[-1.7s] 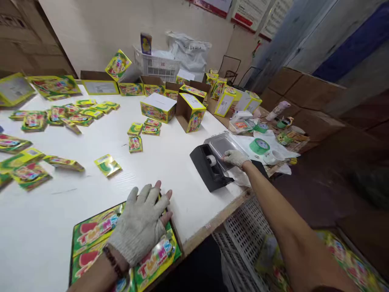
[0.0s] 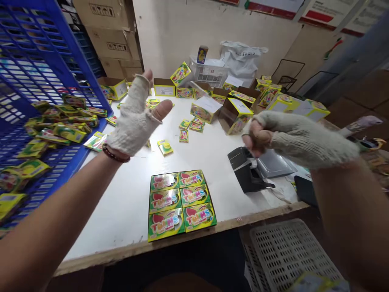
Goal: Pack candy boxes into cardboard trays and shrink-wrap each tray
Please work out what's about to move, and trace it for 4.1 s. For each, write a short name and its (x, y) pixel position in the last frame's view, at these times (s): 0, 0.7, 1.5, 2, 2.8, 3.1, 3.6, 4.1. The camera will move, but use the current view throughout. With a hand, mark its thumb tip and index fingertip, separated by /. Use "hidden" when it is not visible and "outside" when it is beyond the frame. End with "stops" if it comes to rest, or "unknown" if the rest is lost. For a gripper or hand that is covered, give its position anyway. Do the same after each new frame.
clear plastic lid: (198, 114) (178, 195) (181, 202) stops
strip of clear tape: hidden hidden hidden hidden (264, 177) (273, 183) (268, 189) (227, 191)
left hand: (170, 105)/(154, 75) (156, 168)/(154, 172) (204, 187)/(207, 176) (210, 203)/(209, 182) (213, 203)/(204, 184) (213, 202)/(204, 183) (212, 203)/(204, 184) (213, 205)/(207, 184)
right hand: (251, 133)/(256, 139) (196, 169)/(196, 168) (206, 196)/(202, 183) (217, 217)/(215, 208) (270, 175)/(267, 180) (279, 185)/(279, 190) (265, 194)/(267, 198) (230, 198)/(234, 201)

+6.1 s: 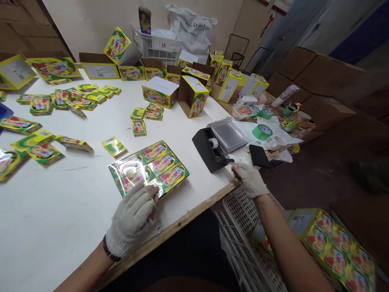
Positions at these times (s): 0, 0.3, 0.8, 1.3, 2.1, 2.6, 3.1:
cardboard tray full of candy boxes: (149, 173) (148, 174) (149, 175) (150, 173) (145, 169) (150, 164) (154, 160)
clear plastic lid: (149, 170) (148, 172) (149, 173) (150, 171) (145, 166) (150, 162) (154, 157)
strip of clear tape: (229, 163) (225, 168) (160, 200) (164, 198) hidden hidden hidden
strip of clear tape: hidden hidden hidden hidden hidden (234, 153) (226, 156)
left hand: (155, 199)/(159, 203) (153, 200)/(153, 210) (148, 205)/(149, 209) (161, 198)/(159, 200) (116, 191)/(123, 185) unknown
right hand: (232, 166)/(233, 172) (221, 172)/(224, 175) (163, 203)/(168, 189) (167, 200)/(178, 198) (150, 193)/(142, 179) (232, 155)/(228, 153) (230, 157)/(230, 159)

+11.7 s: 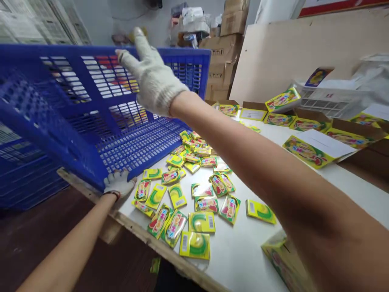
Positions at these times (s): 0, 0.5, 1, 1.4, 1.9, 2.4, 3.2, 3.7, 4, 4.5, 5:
large blue plastic crate: (112, 114) (145, 123) stops
bunch of yellow-green candy boxes: (199, 231) (199, 231) (204, 229) (212, 219) (233, 240) (224, 224) (239, 226) (242, 229) (237, 244) (233, 265) (246, 250)
left hand: (135, 178)/(125, 171) (170, 214)/(170, 214) (196, 251)/(201, 238) (184, 222)/(185, 207) (210, 206)/(214, 206) (207, 217)/(205, 206) (219, 203)/(211, 193) (221, 203)/(228, 214) (225, 186)/(216, 178) (223, 191)/(224, 181) unknown
right hand: (142, 85)/(117, 50) (213, 231)/(204, 228) (215, 227)/(213, 224) (221, 228)/(215, 220) (239, 250)/(233, 232) (229, 227)/(219, 210) (247, 227)/(236, 210) (242, 233)/(240, 216) (241, 261)/(238, 231) (247, 287)/(231, 241) (253, 278)/(247, 232)

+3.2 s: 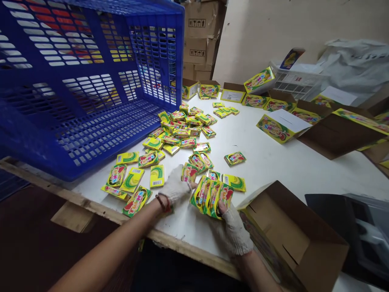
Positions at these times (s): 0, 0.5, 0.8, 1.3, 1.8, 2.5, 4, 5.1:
open cardboard tray with brown interior: (292, 235) (292, 235) (292, 235) (292, 235) (292, 235) (292, 235) (272, 238) (261, 236)
bunch of yellow-green candy boxes: (211, 198) (215, 200) (210, 213) (206, 231) (216, 216) (204, 227) (246, 234) (243, 233)
left hand: (195, 181)/(189, 173) (197, 181)/(204, 190) (202, 165)/(194, 159) (200, 170)/(202, 161) unknown
right hand: (218, 197)/(210, 185) (213, 203)/(214, 190) (212, 227)/(212, 203) (218, 247)/(206, 212) (219, 237)/(219, 202) (201, 248)/(201, 207) (250, 224)/(245, 214) (244, 209)/(238, 210)

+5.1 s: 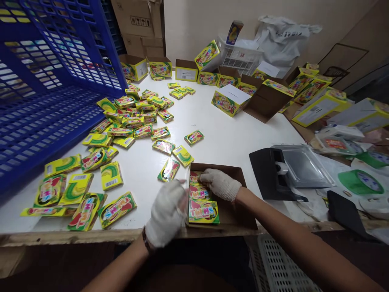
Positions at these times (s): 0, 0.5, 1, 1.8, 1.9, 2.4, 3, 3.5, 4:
yellow-green candy box: (169, 170) (187, 173) (194, 183) (192, 181) (192, 181) (192, 181) (192, 181) hidden hidden
yellow-green candy box: (117, 210) hidden hidden (218, 195) (210, 199) (202, 196) (198, 196) hidden hidden
yellow-green candy box: (111, 176) (111, 176) (111, 176) (111, 176) (111, 176) (111, 176) (107, 177) (151, 205) (134, 200)
right hand: (203, 181)/(199, 184) (183, 179)/(181, 171) (195, 188)/(193, 187) (212, 177)/(205, 181) (204, 184)/(196, 183) (212, 197)/(208, 185) (205, 185)/(200, 185) (156, 204)/(150, 206) (120, 197)/(129, 194)

